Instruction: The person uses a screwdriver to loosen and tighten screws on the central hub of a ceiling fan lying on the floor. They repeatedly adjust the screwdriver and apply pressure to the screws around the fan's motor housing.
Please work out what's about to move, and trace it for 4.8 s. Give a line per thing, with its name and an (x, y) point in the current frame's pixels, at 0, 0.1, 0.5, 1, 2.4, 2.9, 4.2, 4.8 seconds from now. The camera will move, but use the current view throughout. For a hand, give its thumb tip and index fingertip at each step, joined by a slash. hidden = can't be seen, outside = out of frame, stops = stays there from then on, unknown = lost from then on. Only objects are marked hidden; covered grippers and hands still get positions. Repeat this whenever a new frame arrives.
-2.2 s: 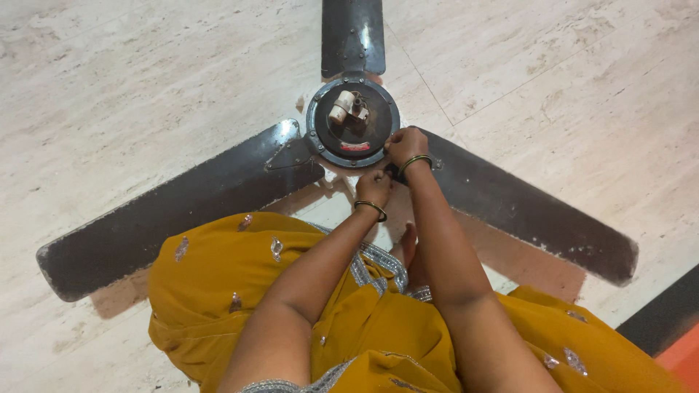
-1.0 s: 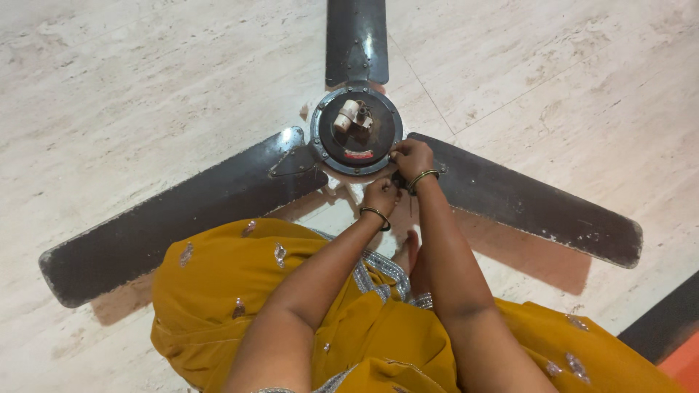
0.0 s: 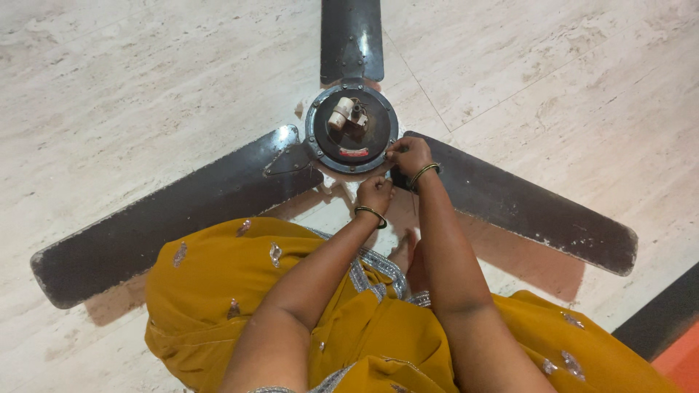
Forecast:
green-handled screwdriver: (412, 188) (411, 185) hidden hidden hidden hidden (412, 148) (400, 153)
dark metal fan blade: (518, 204) (517, 211) (517, 221) (520, 223) (520, 220) (518, 222) (524, 224) (524, 224)
left hand: (391, 180)/(391, 189) (390, 180)/(390, 189) (390, 182)/(390, 193) (392, 183)/(391, 194) (382, 163)/(382, 150) (377, 158)/(378, 155) stops
right hand: (388, 155)/(392, 152) (389, 155)/(393, 152) (391, 155)/(390, 150) (394, 160)/(391, 157) (383, 154)/(390, 154) (378, 156)/(387, 157) (417, 148)/(420, 137) (407, 153)/(402, 140)

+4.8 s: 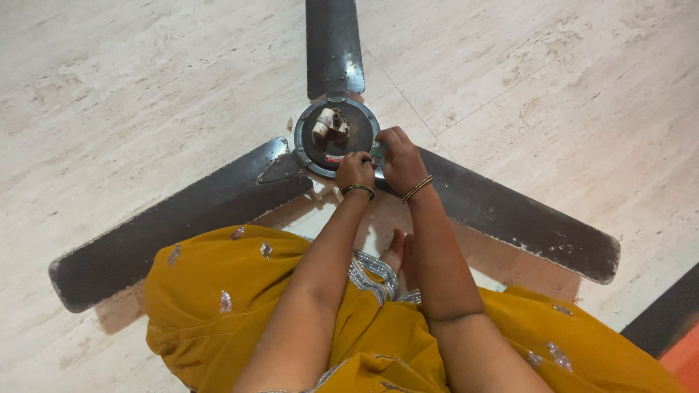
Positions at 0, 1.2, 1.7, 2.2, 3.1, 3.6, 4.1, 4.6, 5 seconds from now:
green-handled screwdriver: (379, 152) (376, 151) (375, 153) (377, 152) (439, 171) (432, 161) hidden hidden hidden
left hand: (370, 160)/(368, 159) (370, 161)/(368, 157) (370, 162)/(369, 158) (371, 164)/(368, 158) (367, 165)/(364, 162) (380, 183)/(378, 181) (360, 213)/(357, 207) (344, 232)/(339, 226) (344, 229)/(339, 222)
right hand: (387, 151)/(379, 139) (380, 151)/(377, 137) (376, 151)/(377, 137) (375, 147)/(381, 136) (433, 148)/(435, 141) (418, 158)/(421, 154) (408, 120)/(410, 111) (388, 97)/(382, 79) (386, 105)/(387, 104)

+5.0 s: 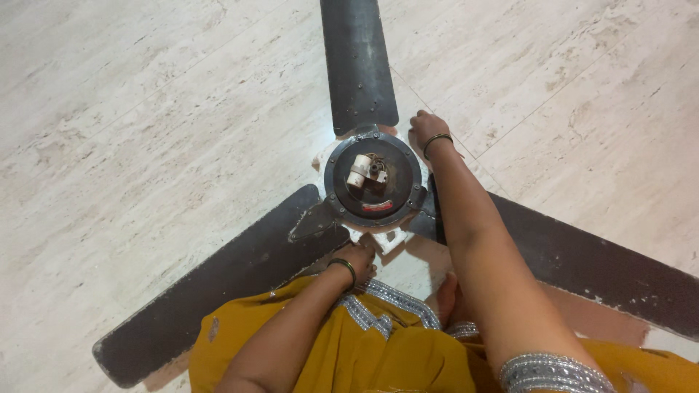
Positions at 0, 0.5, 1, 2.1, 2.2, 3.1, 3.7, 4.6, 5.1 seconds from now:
green-handled screwdriver: hidden hidden hidden hidden hidden (435, 190) (433, 209) hidden hidden
dark metal fan blade: (571, 257) (571, 257) (571, 257) (571, 257) (571, 257) (553, 185) (552, 215) (548, 225) (542, 237)
left hand: (375, 268)/(369, 259) (376, 264)/(371, 246) (375, 245)/(366, 239) (400, 224)/(394, 224) (405, 215)/(400, 214) (418, 197)/(423, 201) (412, 200)/(417, 204) stops
right hand: (411, 126)/(411, 125) (411, 139)/(396, 130) (404, 137)/(400, 138) (446, 162)/(443, 158) (436, 173)/(435, 167) (415, 181)/(416, 176) (410, 179)/(412, 174) (398, 178)/(400, 171) (397, 176)/(405, 174)

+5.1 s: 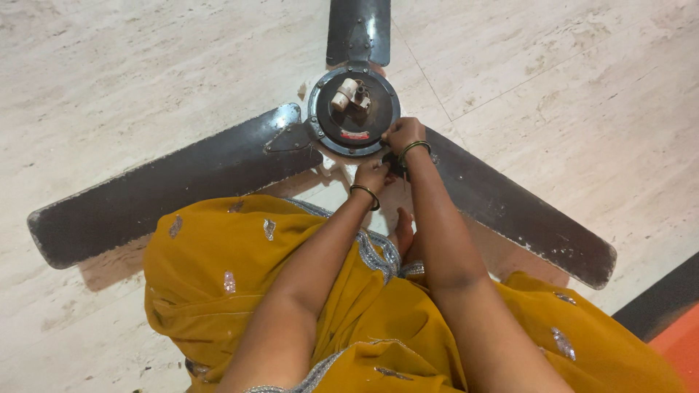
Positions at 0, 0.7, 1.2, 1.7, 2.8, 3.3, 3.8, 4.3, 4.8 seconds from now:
green-handled screwdriver: hidden hidden hidden hidden (408, 137) (416, 128) (408, 129) (403, 129) (402, 124)
left hand: (389, 162)/(392, 168) (381, 144)/(380, 135) stops
right hand: (384, 136)/(392, 136) (382, 137)/(391, 138) (381, 139)/(390, 140) (386, 137)/(390, 138) (395, 140)/(397, 132) (427, 125)/(434, 110) (417, 128)/(419, 115) (411, 128)/(409, 110) (402, 126)/(404, 106)

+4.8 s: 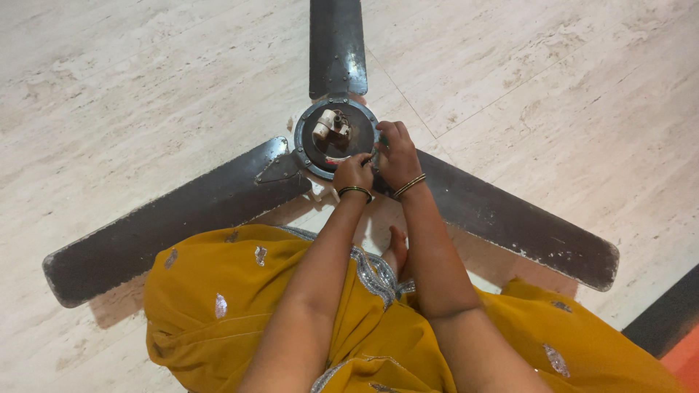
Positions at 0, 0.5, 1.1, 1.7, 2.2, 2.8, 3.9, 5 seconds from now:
left hand: (371, 164)/(369, 155) (372, 162)/(369, 155) (371, 163)/(369, 153) (376, 148)/(380, 139) (378, 147)/(380, 120) (378, 142)/(381, 107) (350, 223)/(350, 207) (360, 217)/(363, 188)
right hand: (381, 146)/(380, 127) (371, 139)/(381, 124) (374, 142)/(384, 126) (386, 143)/(381, 121) (377, 142)/(385, 129) (382, 140)/(387, 126) (387, 138)/(390, 130) (400, 148)/(393, 130)

